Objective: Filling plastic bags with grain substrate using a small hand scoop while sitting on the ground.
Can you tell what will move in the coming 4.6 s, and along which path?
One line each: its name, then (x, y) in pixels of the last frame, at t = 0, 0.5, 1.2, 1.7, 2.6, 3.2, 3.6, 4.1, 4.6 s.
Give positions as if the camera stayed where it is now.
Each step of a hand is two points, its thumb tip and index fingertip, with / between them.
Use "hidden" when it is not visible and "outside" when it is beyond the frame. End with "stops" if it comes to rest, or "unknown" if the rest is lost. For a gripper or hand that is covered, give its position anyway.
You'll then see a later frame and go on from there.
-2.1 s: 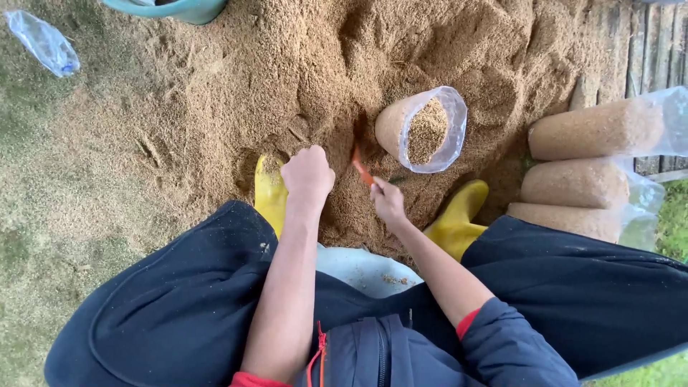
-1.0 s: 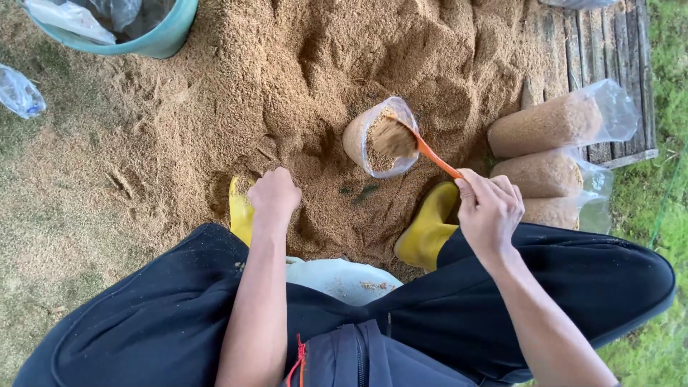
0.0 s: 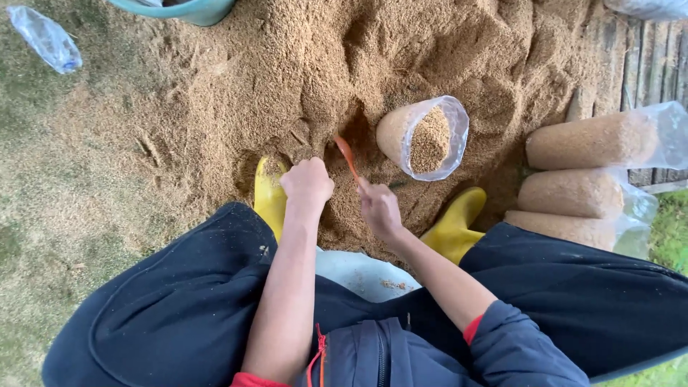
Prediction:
orange plastic scoop: (348, 157) (357, 165) (481, 153) (480, 146) (481, 146) (358, 173) (343, 71) (356, 133) (356, 178)
left hand: (320, 181)/(318, 178) (321, 181)/(318, 177) (349, 172)/(355, 180) (430, 173)/(404, 180) (409, 158)/(405, 152) (315, 158)/(309, 162) (315, 163)/(311, 162) (323, 163)/(319, 162) (320, 163)/(319, 162)
right hand: (361, 192)/(357, 182) (384, 185)/(376, 184) (533, 192)/(515, 193) (526, 183)/(522, 176) (544, 168)/(531, 169) (372, 211)/(371, 208) (358, 117)/(355, 91) (376, 164)/(371, 149) (370, 188)/(367, 184)

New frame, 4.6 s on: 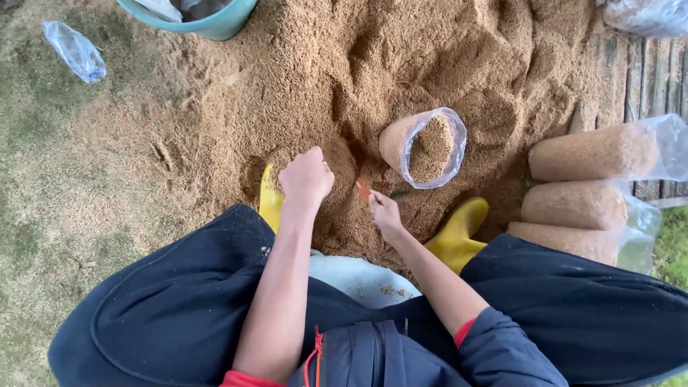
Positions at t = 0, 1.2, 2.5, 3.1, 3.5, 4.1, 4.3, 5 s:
orange plastic scoop: (359, 186) (490, 173) (461, 167) (365, 178) (334, 168) (359, 189) (362, 183) (461, 178)
left hand: (323, 169)/(322, 168) (415, 177)/(421, 163) (397, 169)/(393, 164) (331, 192)/(323, 188) (326, 186)/(319, 181) (319, 188)/(316, 177) (317, 175)/(307, 160) (410, 176)/(403, 190)
right hand: (373, 196)/(370, 192) (521, 196)/(505, 191) (511, 189)/(495, 188) (376, 206)/(383, 201) (361, 203)/(347, 186) (375, 197)/(368, 197) (387, 191)/(378, 191) (507, 202)/(488, 196)

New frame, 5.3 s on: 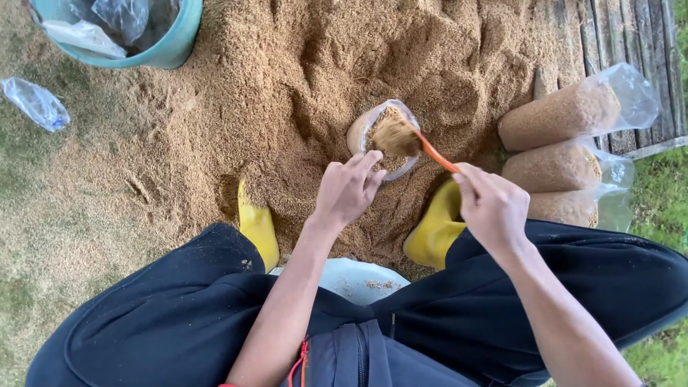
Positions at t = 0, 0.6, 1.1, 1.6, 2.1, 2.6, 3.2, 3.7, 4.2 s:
orange plastic scoop: (426, 147) (425, 144) (428, 134) (413, 152) (445, 138) (433, 199) (385, 207) (382, 198) (436, 143)
left hand: (383, 168)/(382, 160) (374, 170)/(372, 159) (369, 173)/(368, 162) (370, 174)/(374, 164) (366, 168)/(370, 156) (337, 172)/(349, 161) (320, 200)/(315, 192) (329, 193)/(328, 185) (349, 164)/(333, 186)
right hand: (458, 172)/(455, 164) (467, 159)/(459, 161) (474, 152)/(465, 154) (451, 167)/(445, 165) (492, 152)/(481, 151) (461, 186)/(463, 188) (405, 198)/(403, 202) (400, 182)/(401, 181) (489, 141)/(483, 136)

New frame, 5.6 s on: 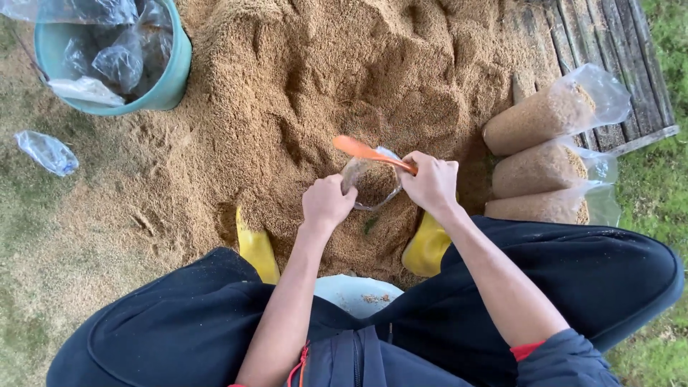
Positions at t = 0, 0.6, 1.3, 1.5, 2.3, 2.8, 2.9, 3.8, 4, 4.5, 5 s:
orange plastic scoop: (369, 153) (371, 142) (388, 124) (386, 139) (371, 148) (384, 158) (382, 154) (399, 121) (383, 128) (382, 133) (380, 118)
open clear plastic bag of grain: (372, 180) (370, 176) (381, 173) (377, 170) (371, 172) (375, 184) (378, 181) (378, 164) stops
left hand: (357, 192)/(348, 199) (354, 189)/(352, 199) (354, 189)/(351, 203) (365, 189)/(354, 200) (353, 193)/(345, 204) (353, 198)/(342, 209) (361, 193)/(349, 204) (361, 183)/(350, 199) (358, 187)/(350, 196) (355, 188)/(346, 198) (349, 171)/(348, 183)
right hand: (400, 171)/(402, 171) (396, 172)/(402, 176) (415, 162)/(421, 173) (405, 169)/(409, 169) (396, 169)/(403, 167) (400, 174)/(418, 171) (402, 173)/(415, 171) (411, 141)/(419, 142) (414, 155)/(413, 161) (413, 162)/(417, 164) (406, 140)/(413, 157)

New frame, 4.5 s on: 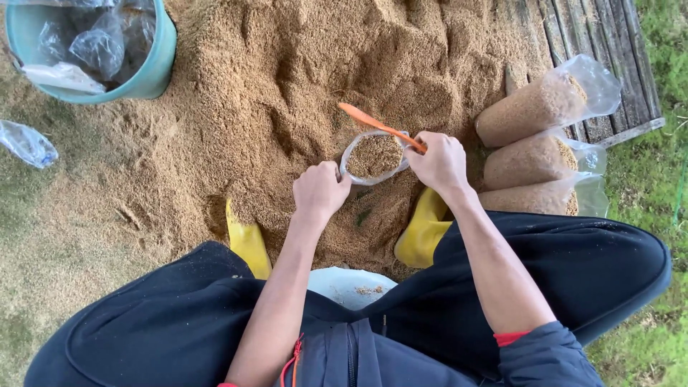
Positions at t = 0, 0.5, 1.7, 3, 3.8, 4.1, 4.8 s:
orange plastic scoop: (376, 124) (375, 107) (305, 198) (408, 141) (304, 197) (304, 181) (382, 163)
left hand: (349, 180)/(340, 189) (343, 162)/(342, 174) (229, 160)/(238, 169) (262, 153)/(263, 171) (237, 158)/(250, 173) (244, 155)/(253, 174) (261, 158)/(271, 171)
right hand: (408, 153)/(412, 155) (402, 130)/(408, 148) (316, 200)/(316, 210) (428, 182)/(428, 169) (319, 206)/(315, 205) (324, 188)/(320, 190) (399, 191)/(391, 186)

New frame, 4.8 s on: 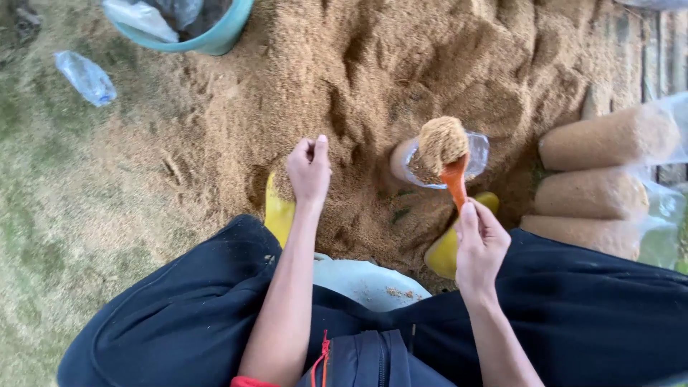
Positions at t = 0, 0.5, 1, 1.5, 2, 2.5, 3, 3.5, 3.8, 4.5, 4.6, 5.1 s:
orange plastic scoop: (454, 172) (484, 154) (370, 182) (349, 175) (341, 155) (415, 166) (507, 163) (479, 162) (380, 177) (357, 156) (340, 170) (358, 150)
left hand: (323, 141)/(330, 155) (336, 141)/(340, 156) (311, 134)/(319, 150) (296, 135)/(305, 154) (297, 135)/(307, 149) (343, 135)/(348, 156) (427, 150)/(417, 158) (425, 156)/(418, 158) (334, 132)/(347, 150) (295, 145)/(304, 157) (292, 145)/(303, 156) (308, 142)/(316, 158)
right hand: (466, 205)/(458, 198) (495, 202)/(494, 190) (385, 207)/(383, 203) (368, 188)/(363, 188) (366, 171)/(354, 176) (443, 192)/(427, 191) (526, 213)/(523, 199) (499, 208)/(494, 198) (401, 214)/(397, 207) (368, 182)/(366, 175) (355, 187)/(350, 182) (380, 170)/(372, 172)

